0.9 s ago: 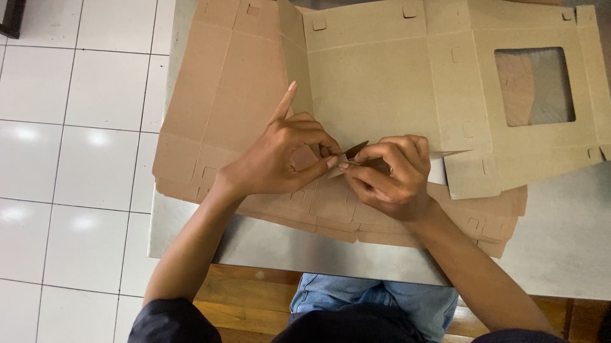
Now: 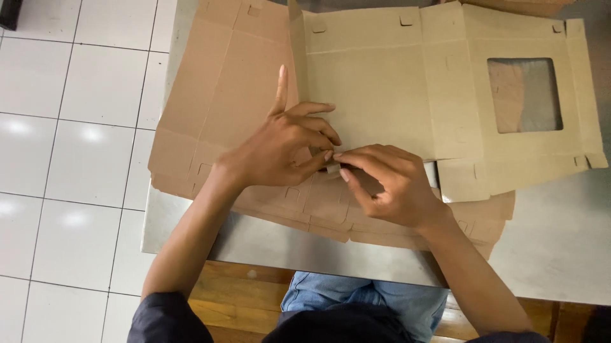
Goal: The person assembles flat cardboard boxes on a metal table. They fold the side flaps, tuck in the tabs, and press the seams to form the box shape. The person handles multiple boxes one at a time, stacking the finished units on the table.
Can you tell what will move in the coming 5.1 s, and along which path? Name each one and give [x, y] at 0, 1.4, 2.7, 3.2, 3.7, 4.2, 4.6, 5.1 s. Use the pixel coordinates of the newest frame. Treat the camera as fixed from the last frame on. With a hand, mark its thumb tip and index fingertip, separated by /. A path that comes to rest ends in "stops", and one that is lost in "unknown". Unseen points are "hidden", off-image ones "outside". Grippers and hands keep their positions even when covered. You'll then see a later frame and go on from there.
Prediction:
tan cardboard box blank with window: [437, 100] [434, 93] [439, 99] [435, 102] [425, 97] [423, 89] [418, 91] [403, 92]
left hand: [331, 157]/[328, 163] [324, 161]/[324, 166] [329, 179]/[321, 178] [299, 158]/[301, 159] [358, 159]/[364, 133] [369, 131]/[370, 134] [349, 135]/[351, 147] [353, 155]/[355, 160]
right hand: [342, 167]/[334, 159] [332, 188]/[330, 177] [344, 179]/[345, 175] [353, 172]/[358, 164] [412, 174]/[418, 131] [424, 192]/[414, 158] [439, 147]/[428, 141] [378, 147]/[378, 140]

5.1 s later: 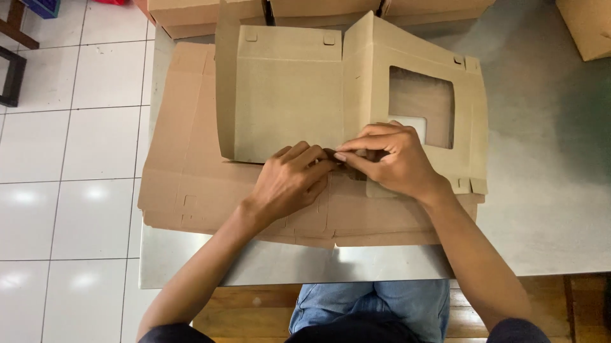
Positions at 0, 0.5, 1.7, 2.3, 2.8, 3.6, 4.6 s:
tan cardboard box blank with window: [353, 105] [342, 104] [342, 102] [353, 102] [355, 106] [358, 104] [388, 169]
left hand: [323, 167]/[326, 171] [320, 163]/[326, 167] [326, 155]/[328, 162] [335, 169]/[335, 173] [337, 175]/[336, 182] [329, 173]/[324, 186] [319, 190]/[322, 195]
right hand: [340, 155]/[338, 149] [352, 141]/[342, 142] [335, 156]/[323, 162] [344, 162]/[341, 169] [347, 170]/[356, 178] [343, 168]/[346, 178] [364, 221]/[352, 199]

